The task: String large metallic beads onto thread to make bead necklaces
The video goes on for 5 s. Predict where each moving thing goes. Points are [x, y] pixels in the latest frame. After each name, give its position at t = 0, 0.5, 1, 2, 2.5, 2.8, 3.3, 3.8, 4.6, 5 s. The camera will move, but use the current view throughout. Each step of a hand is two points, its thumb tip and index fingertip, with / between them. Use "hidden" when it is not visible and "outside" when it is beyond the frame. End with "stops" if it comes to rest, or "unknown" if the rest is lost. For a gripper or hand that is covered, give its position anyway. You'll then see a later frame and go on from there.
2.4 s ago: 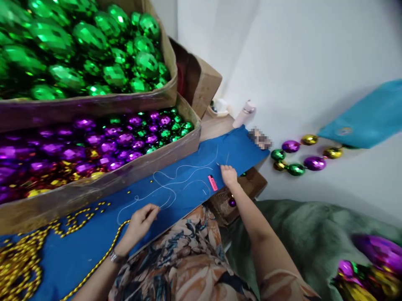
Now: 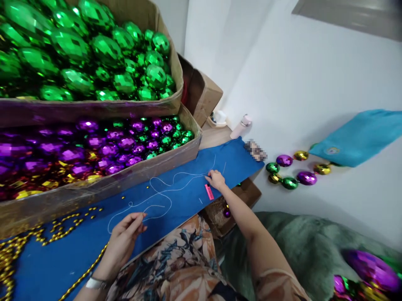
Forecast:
pink thread snips: [209, 177] [216, 188] stops
strand of small gold beads: [93, 264] [69, 283] [69, 286] outside outside outside outside outside outside outside
white thread: [160, 191] [153, 194] [151, 204] [151, 192] [150, 192] [150, 192] stops
left hand: [144, 217]/[144, 216] [148, 216]/[147, 220] [147, 227]/[144, 238] [128, 229]/[129, 235] [130, 228]/[131, 230] [130, 231]/[135, 229] [128, 225]/[129, 227] [138, 221]/[140, 226] [136, 224]/[138, 228] [136, 224]/[141, 222]
right hand: [208, 176]/[211, 176] [144, 236]/[142, 237] [149, 191]/[146, 187] [132, 223]/[133, 225] [136, 213]/[134, 214] [147, 214]/[143, 217] [144, 220]/[138, 224] [142, 227]/[137, 220] [140, 226]/[136, 224] [142, 219]/[139, 220]

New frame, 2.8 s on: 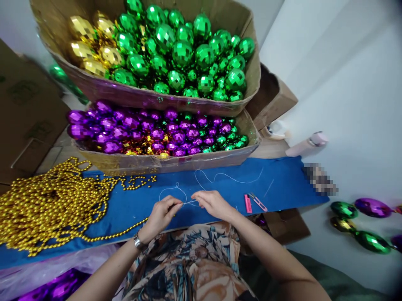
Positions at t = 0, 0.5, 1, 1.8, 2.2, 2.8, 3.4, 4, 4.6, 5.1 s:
strand of small gold beads: [126, 231] [126, 231] [130, 230] [130, 229] [132, 229] [133, 230] [180, 191] [176, 194] [180, 191] [186, 202]
white thread: [199, 181] [199, 181] [200, 182] [200, 183] [201, 182] [199, 179] [203, 176] [221, 179] [202, 191] [203, 185]
left hand: [182, 206]/[184, 205] [181, 200]/[180, 202] [190, 201]/[187, 206] [188, 202]/[187, 206] [187, 203]/[190, 203] [188, 199]/[187, 203] [177, 196]/[178, 190] [178, 199]/[173, 183] [165, 205]/[165, 206] [136, 220]/[139, 212]
right hand: [197, 198]/[191, 199] [196, 203]/[189, 203] [189, 207]/[185, 199] [191, 205]/[186, 202] [192, 201]/[188, 200] [205, 186]/[204, 188] [197, 189]/[191, 180] [195, 185]/[188, 188] [212, 177]/[206, 181] [245, 189]/[246, 192]

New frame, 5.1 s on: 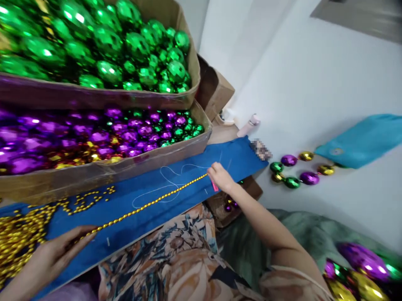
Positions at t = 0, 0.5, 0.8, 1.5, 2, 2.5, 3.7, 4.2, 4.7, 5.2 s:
pink thread snips: [223, 181] [223, 181] [223, 181] [223, 181] [223, 181] [223, 181] [223, 181] [223, 181] [207, 175] [160, 188]
strand of small gold beads: [154, 201] [166, 212] [162, 215] [161, 213] [161, 212] [163, 211] [173, 180] [204, 169] stops
white thread: [171, 181] [174, 184] [171, 185] [174, 186] [174, 186] [173, 184] [169, 181] [173, 180] [176, 180] [176, 171]
left hand: [93, 241]/[97, 232] [114, 244]/[116, 240] [113, 246]/[114, 244] [106, 243]/[108, 242] [107, 243]/[108, 244] [106, 243]/[106, 244] [113, 226]/[104, 234] unknown
right hand: [208, 173]/[210, 175] [208, 189]/[210, 191] [210, 190]/[211, 193] [208, 191]/[210, 192] [208, 192]/[210, 193] [208, 190]/[210, 192] [126, 222]/[128, 218] [221, 163]/[221, 159] [209, 177]/[206, 174] [159, 191]/[161, 189]

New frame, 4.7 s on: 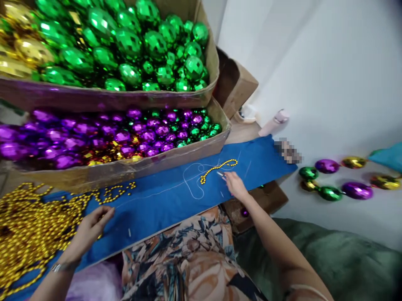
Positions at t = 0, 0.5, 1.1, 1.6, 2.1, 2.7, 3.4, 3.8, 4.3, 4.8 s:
pink thread snips: [222, 176] [174, 186] [193, 171] [233, 166] [287, 192] [247, 199] [251, 184] [241, 175] [244, 180] [244, 180]
white thread: [190, 180] [190, 171] [193, 184] [202, 170] [194, 175] [195, 176] [203, 170] [205, 167] [199, 169] [193, 168]
long beading needle: [247, 169] [247, 169] [247, 169] [247, 169] [247, 169] [247, 169] [247, 169] [247, 169] [243, 162] [193, 187]
left hand: [117, 210]/[113, 214] [110, 211]/[107, 216] [134, 207]/[133, 206] [207, 176]/[214, 190] [229, 200]/[227, 205] [237, 200]/[237, 204] [237, 192]/[235, 194] [211, 188]/[208, 188] [200, 187]/[199, 188] [190, 188]/[189, 187]
right hand: [225, 179]/[221, 175] [173, 190]/[175, 188] [191, 179]/[192, 177] [226, 171]/[227, 172] [275, 196]/[282, 198] [248, 207]/[246, 201] [248, 189]/[247, 183] [239, 174]/[239, 172] [242, 167]/[240, 168] [204, 191]/[199, 191]

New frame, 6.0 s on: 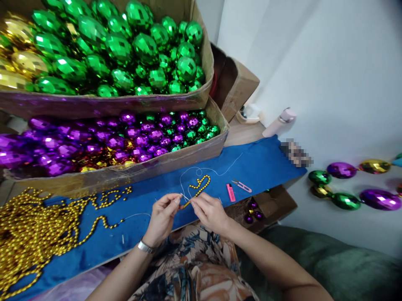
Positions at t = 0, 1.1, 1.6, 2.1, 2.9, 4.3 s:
strand of small gold beads: [199, 186] [199, 186] [199, 186] [217, 161] hidden [215, 171]
white thread: [185, 176] [185, 176] [184, 194] [200, 155] [194, 193] [188, 203]
long beading needle: [187, 198] [185, 201] [192, 174] outside [190, 144] [173, 172]
left hand: [180, 199]/[180, 196] [182, 197]/[182, 198] [185, 167]/[183, 169] [188, 167]/[188, 172] [158, 137]/[158, 128] [161, 170]/[150, 152]
right hand: [194, 203]/[189, 204] [191, 207]/[186, 206] [204, 177]/[196, 176] unknown

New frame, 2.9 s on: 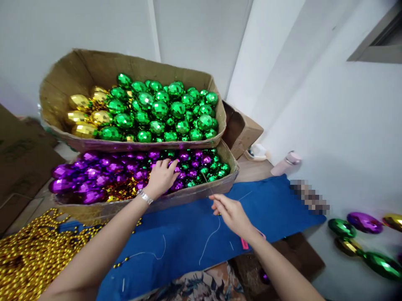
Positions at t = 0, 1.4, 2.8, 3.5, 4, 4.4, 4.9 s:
white thread: [210, 237] [203, 247] [205, 222] stops
long beading needle: [209, 186] [191, 211] [183, 227] [180, 229] [168, 224] [165, 225] [162, 228]
large purple faceted bead: hidden [179, 201] [166, 219] [163, 222] [175, 230] [177, 231] [174, 234]
left hand: [179, 174]/[180, 166] [182, 209]/[173, 190] [167, 222]/[163, 208] [163, 227]/[161, 212] [165, 232]/[166, 215] [139, 230]/[137, 231] [150, 223]/[152, 221]
right hand: [217, 201]/[210, 198] [202, 221]/[194, 217] [192, 233]/[185, 232] [190, 236]/[183, 235] [190, 237]/[184, 238] [190, 239]/[186, 241] [188, 241]/[185, 245]

